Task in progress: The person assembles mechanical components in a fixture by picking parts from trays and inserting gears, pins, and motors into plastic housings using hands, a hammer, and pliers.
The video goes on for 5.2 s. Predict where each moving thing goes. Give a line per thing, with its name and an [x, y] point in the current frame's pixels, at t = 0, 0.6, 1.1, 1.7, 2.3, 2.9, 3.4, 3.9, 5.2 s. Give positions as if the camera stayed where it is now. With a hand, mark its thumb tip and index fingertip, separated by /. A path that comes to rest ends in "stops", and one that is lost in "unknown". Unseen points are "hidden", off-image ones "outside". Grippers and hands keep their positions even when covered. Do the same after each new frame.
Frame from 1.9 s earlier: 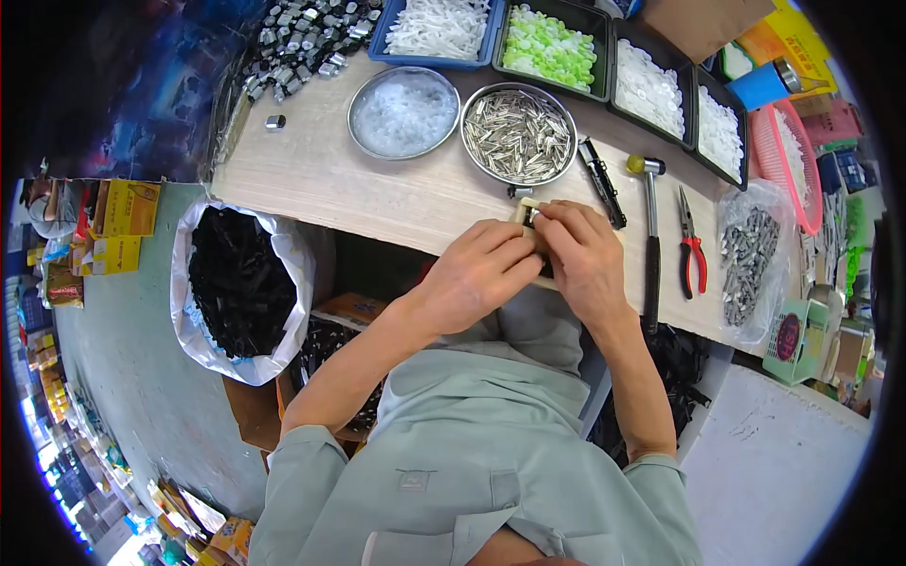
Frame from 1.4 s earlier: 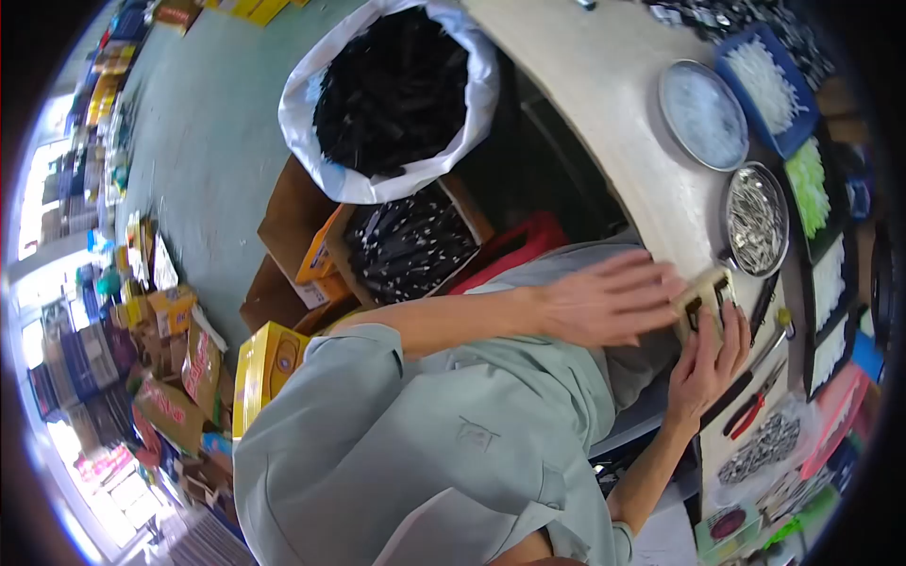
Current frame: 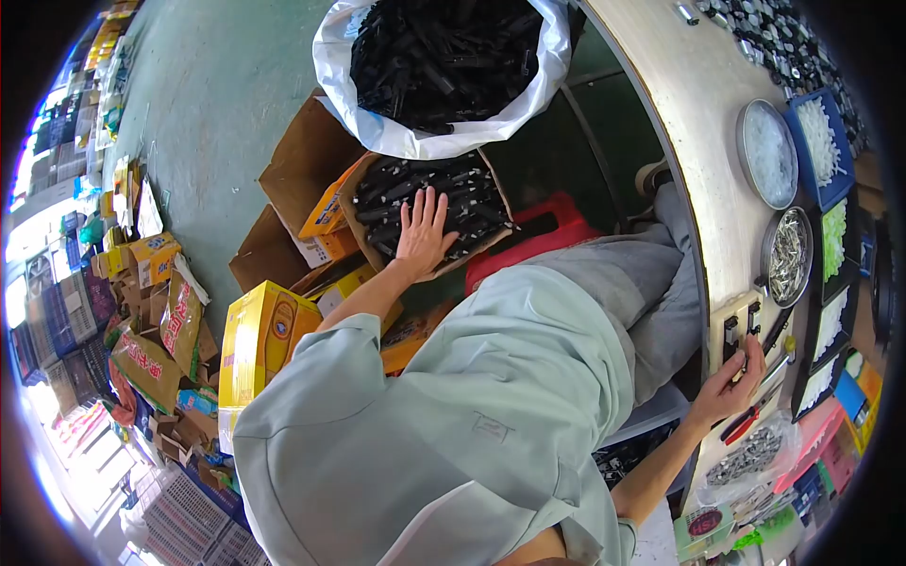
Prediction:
bunch of small silver motors: hidden hidden hidden hidden hidden hidden outside [695, 6] [699, 87]
left hand: [455, 236]/[442, 196] [493, 220]/[500, 199] [477, 208]/[495, 195] [467, 244]/[464, 209] [415, 231]/[416, 219] [453, 199]/[458, 191] [731, 34]/[734, 2] [708, 34]/[703, 14] [735, 116]/[732, 92]
right hand: [745, 353]/[754, 338] [746, 354]/[754, 338] [749, 355]/[755, 339] [749, 357]/[756, 341] [750, 362]/[757, 346] [779, 351]/[790, 338] [720, 303]/[736, 278] [706, 334]/[724, 315] [830, 273]/[841, 256]

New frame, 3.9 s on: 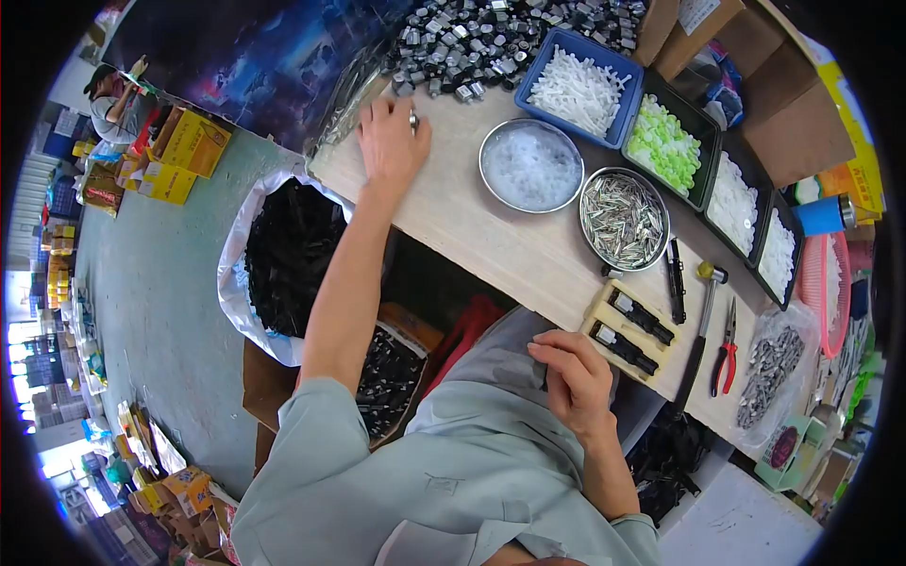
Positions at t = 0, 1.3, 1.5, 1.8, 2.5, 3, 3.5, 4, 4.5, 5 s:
bunch of small silver motors: [402, 110] [437, 181] [444, 183] [437, 186] stops
small pale plastic gear: hidden hidden hidden hidden hidden [649, 306] [643, 351] [644, 345] [635, 346] [636, 313]
left hand: [425, 123]/[412, 110] [468, 179]/[457, 160] [470, 169]/[460, 151] [625, 242]/[632, 231] [645, 240]/[646, 232] [630, 315]/[631, 305] [625, 361]/[626, 356] [629, 357]/[630, 355] [626, 348]/[632, 345] [622, 340]/[624, 335]
right hand: [551, 366]/[536, 350] [646, 199]/[635, 178] [646, 130]/[638, 117] [663, 146]/[661, 136] [664, 161]/[664, 154] [658, 310]/[656, 306] [652, 356]/[651, 351] [652, 351]/[652, 347] [639, 350]/[647, 348] [644, 312]/[653, 304]

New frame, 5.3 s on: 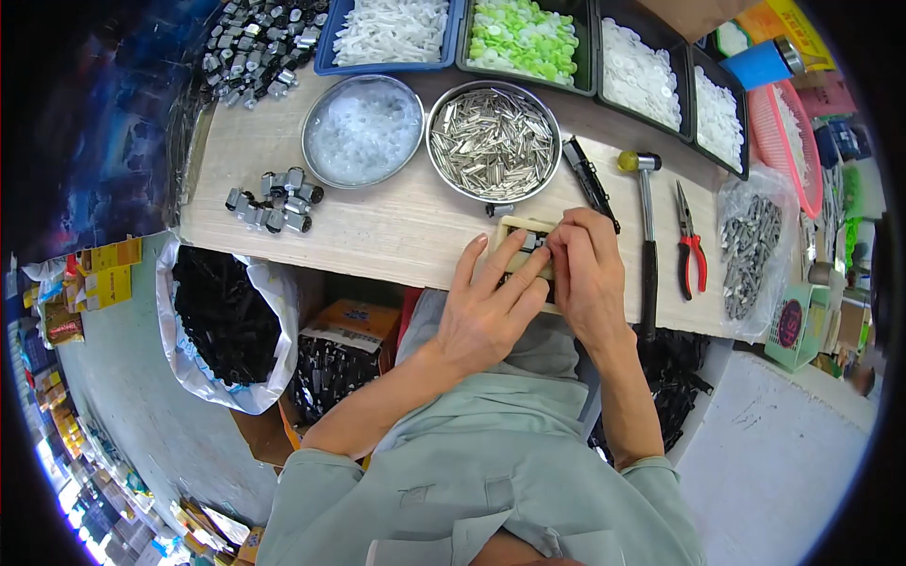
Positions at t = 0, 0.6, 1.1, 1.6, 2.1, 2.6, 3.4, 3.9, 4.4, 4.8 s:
small green plastic gear: hidden [542, 50] [567, 166] [557, 325] [559, 336] [521, 351] [533, 289] stops
left hand: [533, 295]/[529, 289] [531, 288]/[535, 274] [507, 282]/[512, 271] [540, 331]/[543, 303] [540, 340]/[539, 306] [516, 336]/[514, 317] [513, 310]/[522, 302] [525, 324]/[525, 315] [516, 158]/[524, 143] [516, 154]/[512, 143]
right hand: [555, 247]/[560, 236] [549, 61]/[547, 53] [580, 174]/[581, 168] [568, 325]/[566, 318] [566, 337]/[568, 331] [533, 358]/[535, 352] [548, 294]/[551, 285] [549, 296]/[551, 286] [637, 92]/[638, 81] [632, 85]/[634, 81]

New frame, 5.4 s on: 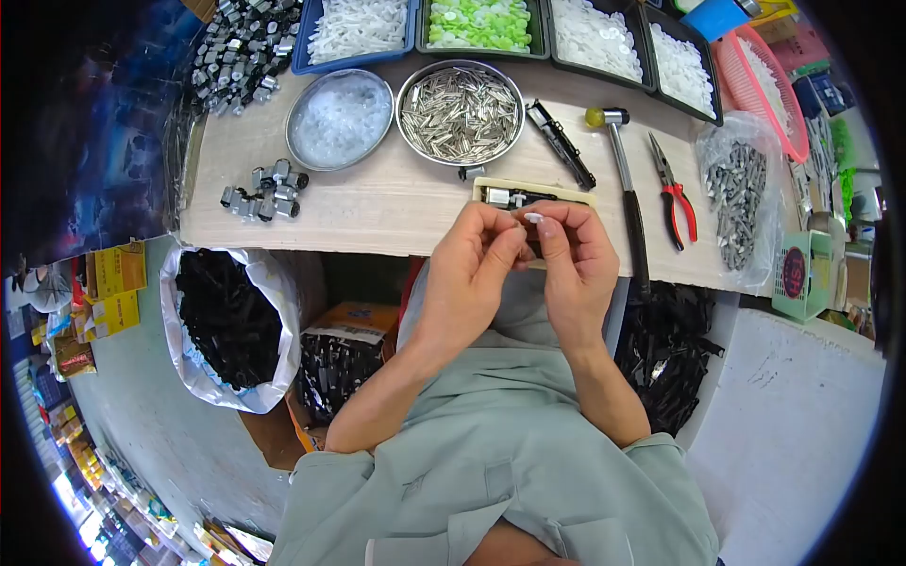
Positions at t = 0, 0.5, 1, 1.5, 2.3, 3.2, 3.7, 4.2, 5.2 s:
small white plastic gear: [534, 218] [537, 253] [539, 234] [496, 91] [502, 125] [532, 205] stops
left hand: [517, 232]/[517, 233] [532, 269]/[524, 272] [529, 248]/[524, 249] [490, 96]/[485, 94] [493, 106]/[501, 108] [484, 144]/[486, 136] [522, 256]/[524, 243] [523, 261]/[517, 254] [518, 216]/[522, 199]
right hand: [545, 217]/[536, 212] [549, 258]/[544, 251] [546, 243]/[549, 232] [507, 94]/[507, 87] [505, 127]/[511, 121] [541, 209]/[544, 204] [544, 214]/[543, 204] [545, 217]/[543, 201] [602, 77]/[602, 68]

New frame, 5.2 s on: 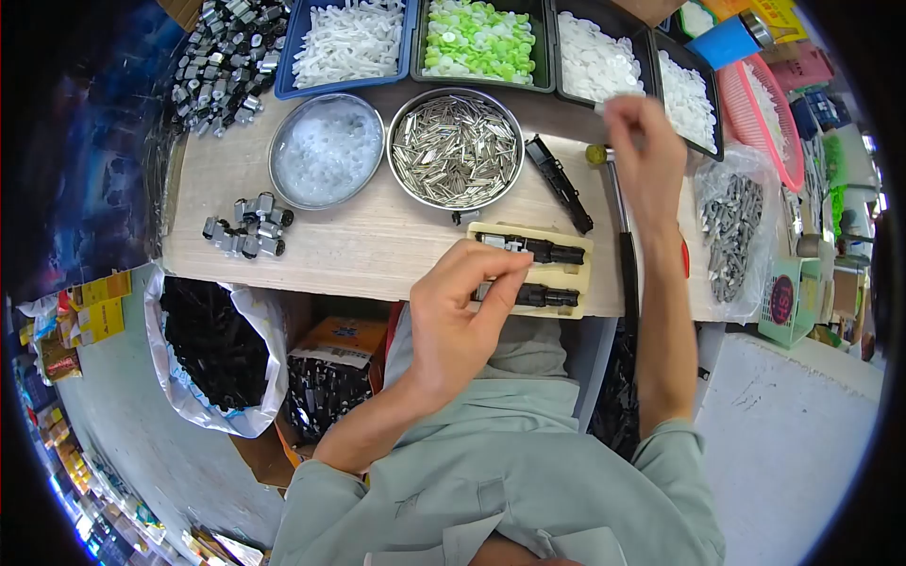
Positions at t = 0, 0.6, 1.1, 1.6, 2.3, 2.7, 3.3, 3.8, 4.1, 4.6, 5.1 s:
small white plastic gear: [602, 108] [537, 296] [529, 310] [520, 297] stops
small white plastic gear: hidden hidden hidden hidden hidden hidden hidden [538, 301] [539, 308] [534, 309] [538, 275]
left hand: [516, 275]/[521, 258] [527, 314]/[516, 291] [509, 332]/[498, 311] [516, 348]/[511, 337] [513, 309]/[522, 299] [475, 165]/[472, 153] [482, 198]/[476, 192] [524, 325]/[518, 307] [525, 331]/[514, 314] [521, 329]/[528, 326] [521, 273]/[520, 261]
right hand: [610, 118]/[612, 108] [547, 301]/[544, 292] [541, 318]/[545, 313] [528, 306]/[530, 295] [665, 191]/[666, 168] [674, 101]/[674, 95] [544, 267]/[543, 262] [549, 306]/[547, 302] [549, 313]/[549, 307] [533, 320]/[543, 314] [544, 292]/[552, 285]

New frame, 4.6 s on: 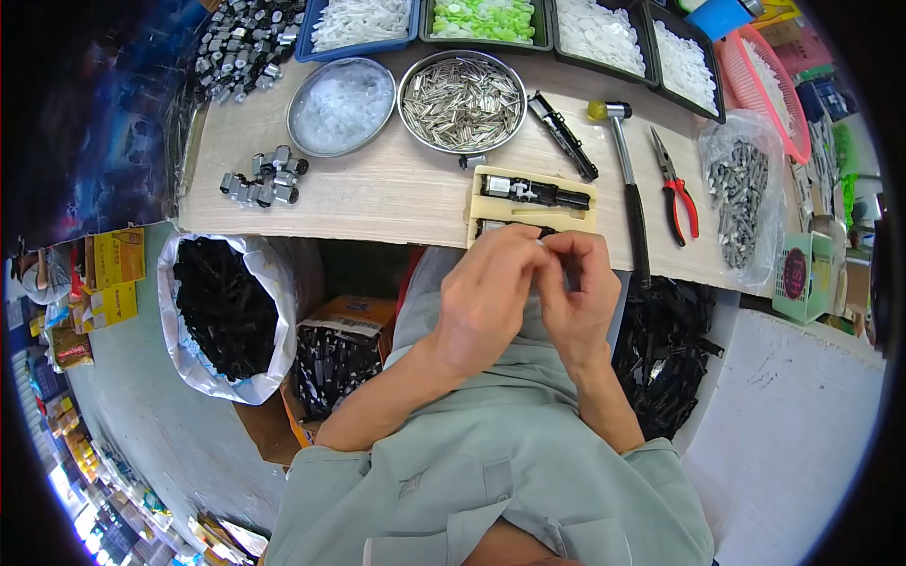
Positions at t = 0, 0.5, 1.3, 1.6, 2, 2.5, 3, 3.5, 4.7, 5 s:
small white plastic gear: [539, 242] [542, 211] [537, 191] stops
small white plastic gear: hidden hidden hidden hidden hidden [680, 77] [613, 88] [526, 122] [544, 275] [530, 289]
left hand: [525, 257]/[531, 249] [524, 203]/[523, 191] [540, 254]/[541, 227] [548, 250]/[546, 222] [544, 252]/[544, 225] [487, 107]/[494, 85] [477, 111]/[472, 101] [465, 125]/[471, 111] [524, 267]/[519, 244] [526, 269]/[524, 252]
right hand: [539, 255]/[548, 247] [549, 229]/[555, 217] [633, 138]/[628, 125] [600, 184]/[568, 157] [570, 209]/[559, 189] [680, 74]/[683, 74] [625, 93]/[626, 87] [535, 122]/[532, 122] [552, 273]/[549, 263] [544, 286]/[551, 280]

